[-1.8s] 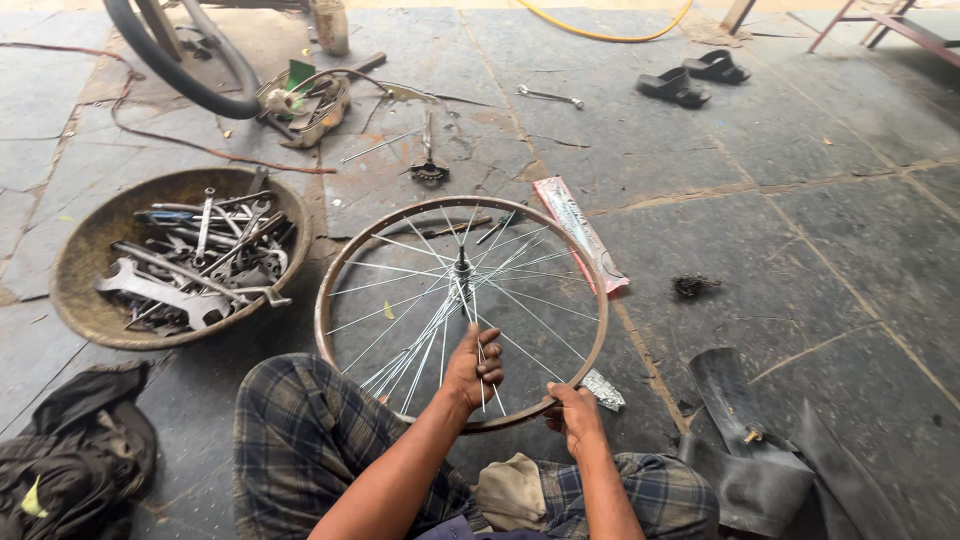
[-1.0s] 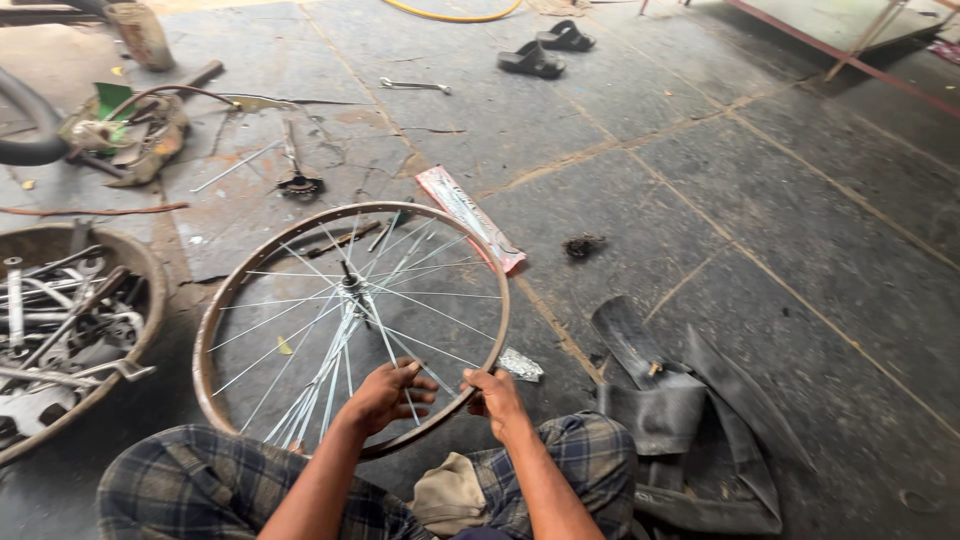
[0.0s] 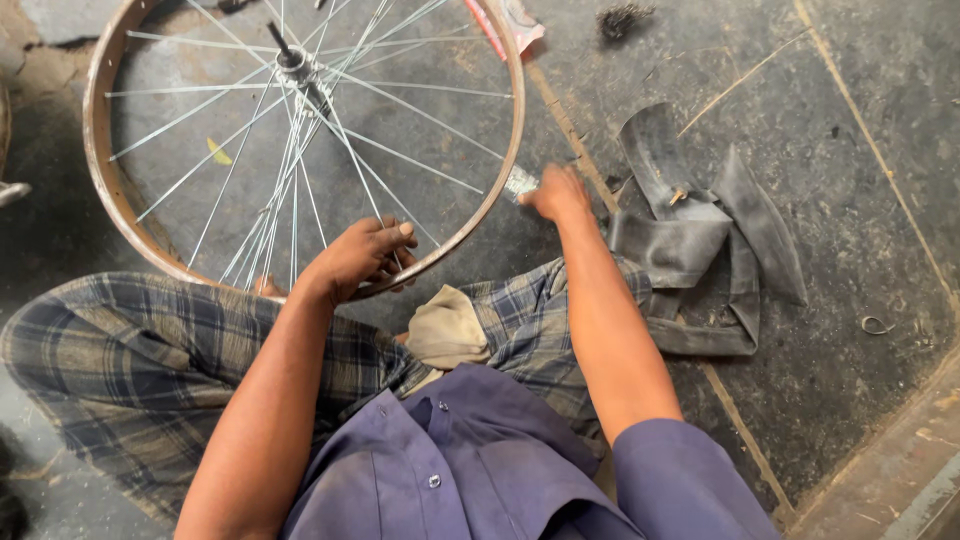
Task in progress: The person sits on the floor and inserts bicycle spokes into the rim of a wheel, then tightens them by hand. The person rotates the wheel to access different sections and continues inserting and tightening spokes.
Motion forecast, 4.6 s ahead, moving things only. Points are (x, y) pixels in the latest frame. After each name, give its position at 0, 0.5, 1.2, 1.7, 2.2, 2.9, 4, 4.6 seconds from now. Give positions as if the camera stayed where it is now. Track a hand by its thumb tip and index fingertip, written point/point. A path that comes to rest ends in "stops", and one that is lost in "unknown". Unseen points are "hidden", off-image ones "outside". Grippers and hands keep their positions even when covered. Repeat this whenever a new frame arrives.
bicycle wheel with rusty rim and silver spokes: (303, 117) (307, 119) (308, 120) (301, 123) (300, 124) (257, 137) (250, 149) (278, 163)
left hand: (408, 226)/(412, 244) (413, 222)/(419, 240) (414, 224)/(421, 241) (409, 224)/(415, 242) (404, 230)/(414, 233) (388, 249)/(411, 200) (404, 214)/(408, 220) (399, 203)/(410, 202)
right hand: (521, 196)/(549, 166) (526, 191)/(532, 172) (525, 184)/(521, 171) (511, 182)/(519, 190) (503, 181)/(511, 177) (518, 165)/(524, 161) (449, 278)/(447, 267) (420, 254)/(427, 245)

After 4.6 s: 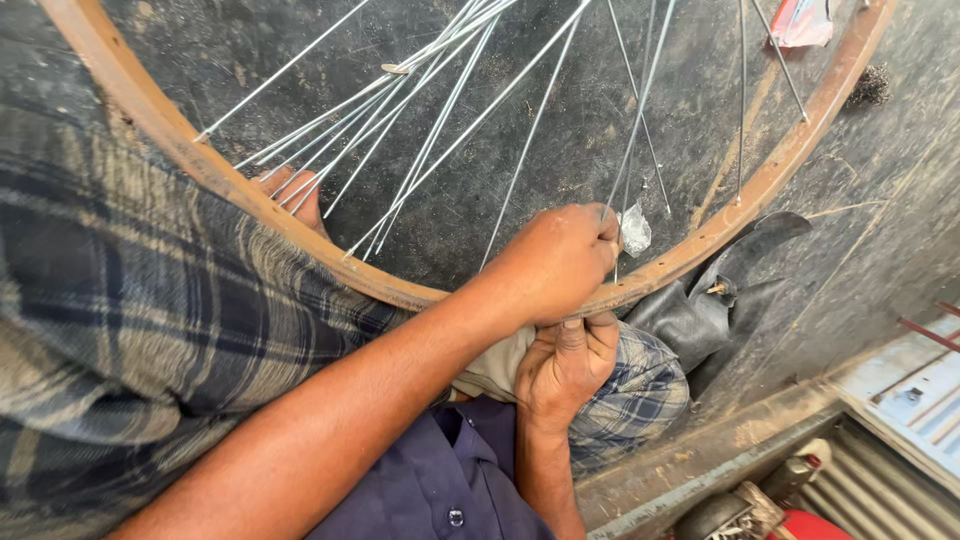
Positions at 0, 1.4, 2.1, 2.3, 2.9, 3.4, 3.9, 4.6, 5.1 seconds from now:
bicycle wheel with rusty rim and silver spokes: (473, 52) (499, 35) (501, 5) outside (568, 80) (587, 126) (582, 127) (629, 157) (631, 149)
left hand: (608, 246)/(607, 247) (619, 238)/(610, 242) (609, 256)/(587, 257) (583, 294)/(559, 282) (548, 312)/(523, 309) (538, 319)/(520, 311) (542, 322)/(526, 319) (575, 364)/(550, 366) (572, 356)/(539, 360)
right hand: (574, 317)/(582, 307) (572, 308)/(580, 295) (561, 313)/(569, 307) (542, 331)/(550, 319) (566, 372)/(569, 359) (568, 400)/(570, 389) (556, 383)/(559, 380) (567, 402)/(565, 394) (566, 405)/(564, 400)

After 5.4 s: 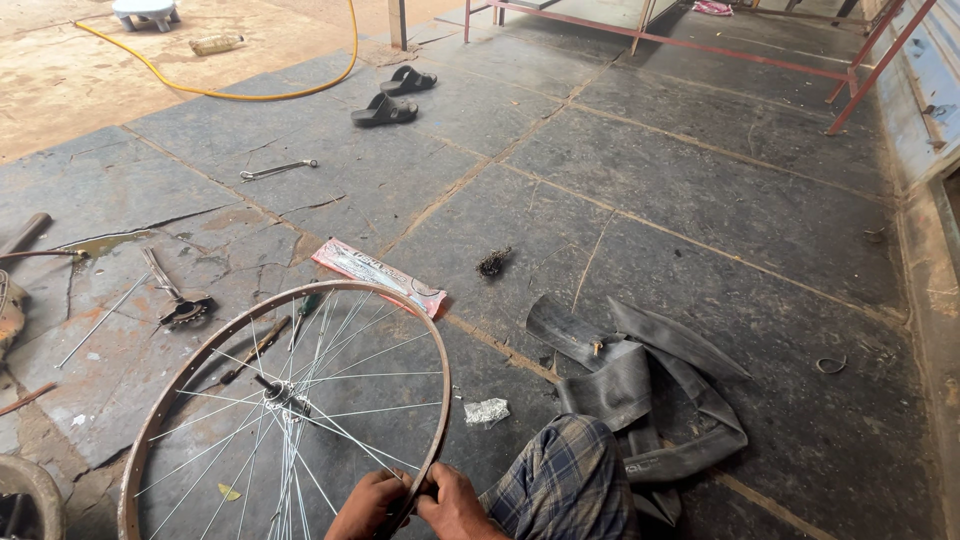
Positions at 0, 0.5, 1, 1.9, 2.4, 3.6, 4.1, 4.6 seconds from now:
bicycle wheel with rusty rim and silver spokes: (285, 423) (285, 424) (279, 433) (275, 427) (284, 409) (295, 434) (275, 448) (270, 447)
left hand: (406, 480)/(413, 488) (408, 476)/(412, 492) (405, 483)/(411, 495) (404, 479)/(405, 495) (406, 464)/(409, 484) (409, 494)/(410, 506) (399, 499)/(399, 519) (386, 486)/(391, 494)
right hand: (422, 498)/(428, 492) (421, 497)/(426, 492) (418, 498)/(426, 494) (415, 499)/(420, 496) (417, 477)/(421, 471) (424, 494)/(420, 484) (425, 506)/(435, 500) (444, 413)/(444, 398)

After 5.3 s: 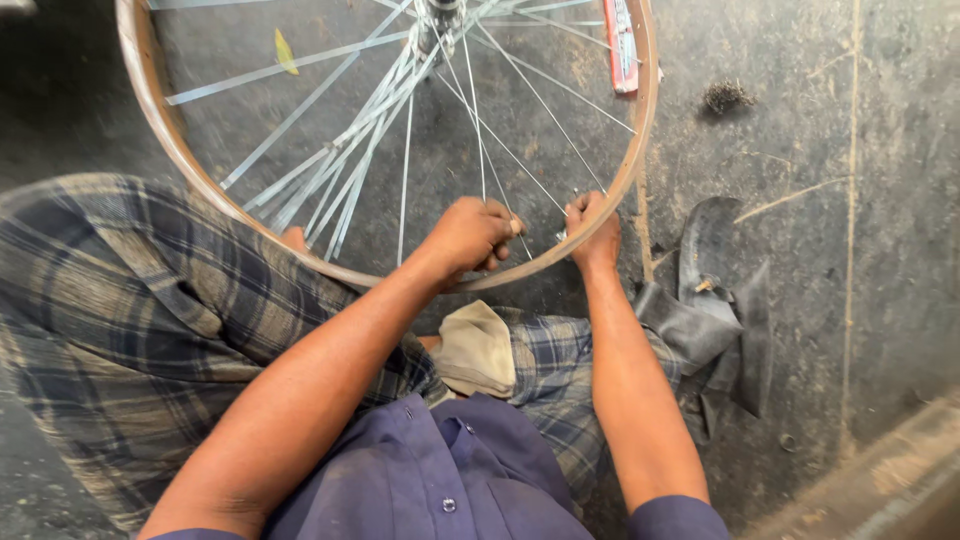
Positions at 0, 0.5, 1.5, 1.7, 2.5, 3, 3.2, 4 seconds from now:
bicycle wheel with rusty rim and silver spokes: (393, 75) (345, 94) (386, 112) (386, 113) (395, 108) (397, 115) (404, 117) (435, 131)
left hand: (516, 223)/(519, 232) (498, 225)/(514, 216) (497, 197)/(503, 193) (500, 192)/(507, 196) (506, 182)/(516, 183) (500, 186)/(519, 174) (507, 181)/(519, 177) (513, 185)/(525, 180)
right hand: (573, 206)/(579, 208) (624, 230)/(624, 217) (566, 247)/(570, 236) (564, 246)/(570, 236) (556, 247)/(561, 233) (561, 246)/(556, 226) (563, 246)/(559, 224) (571, 246)/(570, 224)

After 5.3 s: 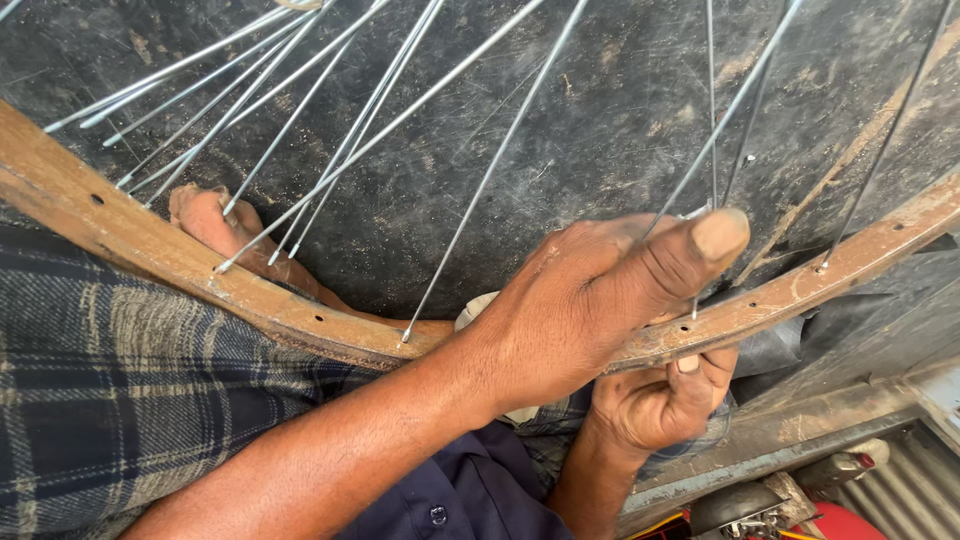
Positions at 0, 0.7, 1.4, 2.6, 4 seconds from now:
bicycle wheel with rusty rim and silver spokes: (465, 75) (506, 50) (516, 37) outside (665, 146)
left hand: (698, 275)/(707, 280) (700, 280)/(684, 266) (698, 282)/(681, 265) (682, 309)/(640, 153) (596, 352)/(582, 330)
right hand: (693, 354)/(687, 311) (661, 343)/(677, 320) (662, 339)/(672, 333) (633, 354)/(641, 344) (641, 419)/(629, 393)

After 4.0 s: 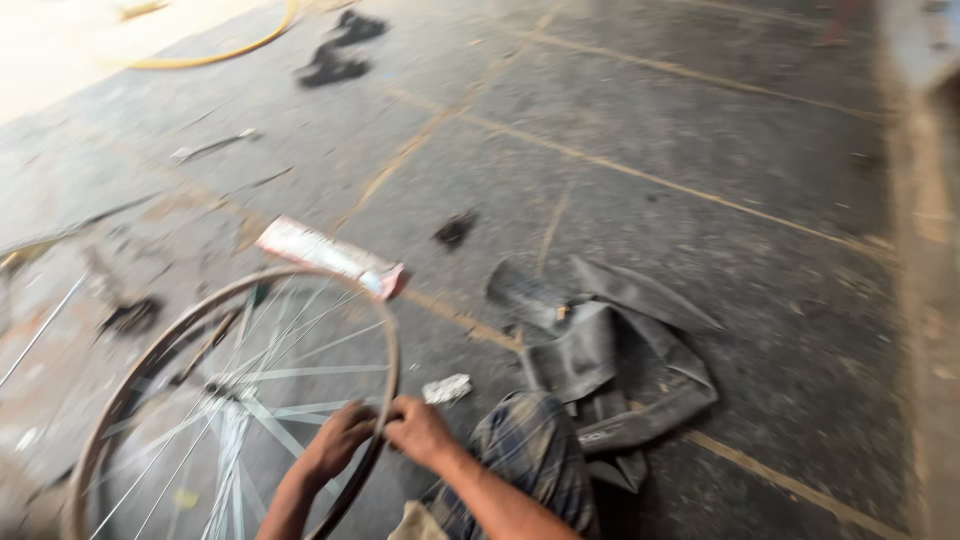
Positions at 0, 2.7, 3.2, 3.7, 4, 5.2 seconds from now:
bicycle wheel with rusty rim and silver spokes: (235, 420) hidden hidden (252, 360) (219, 412) (203, 455)

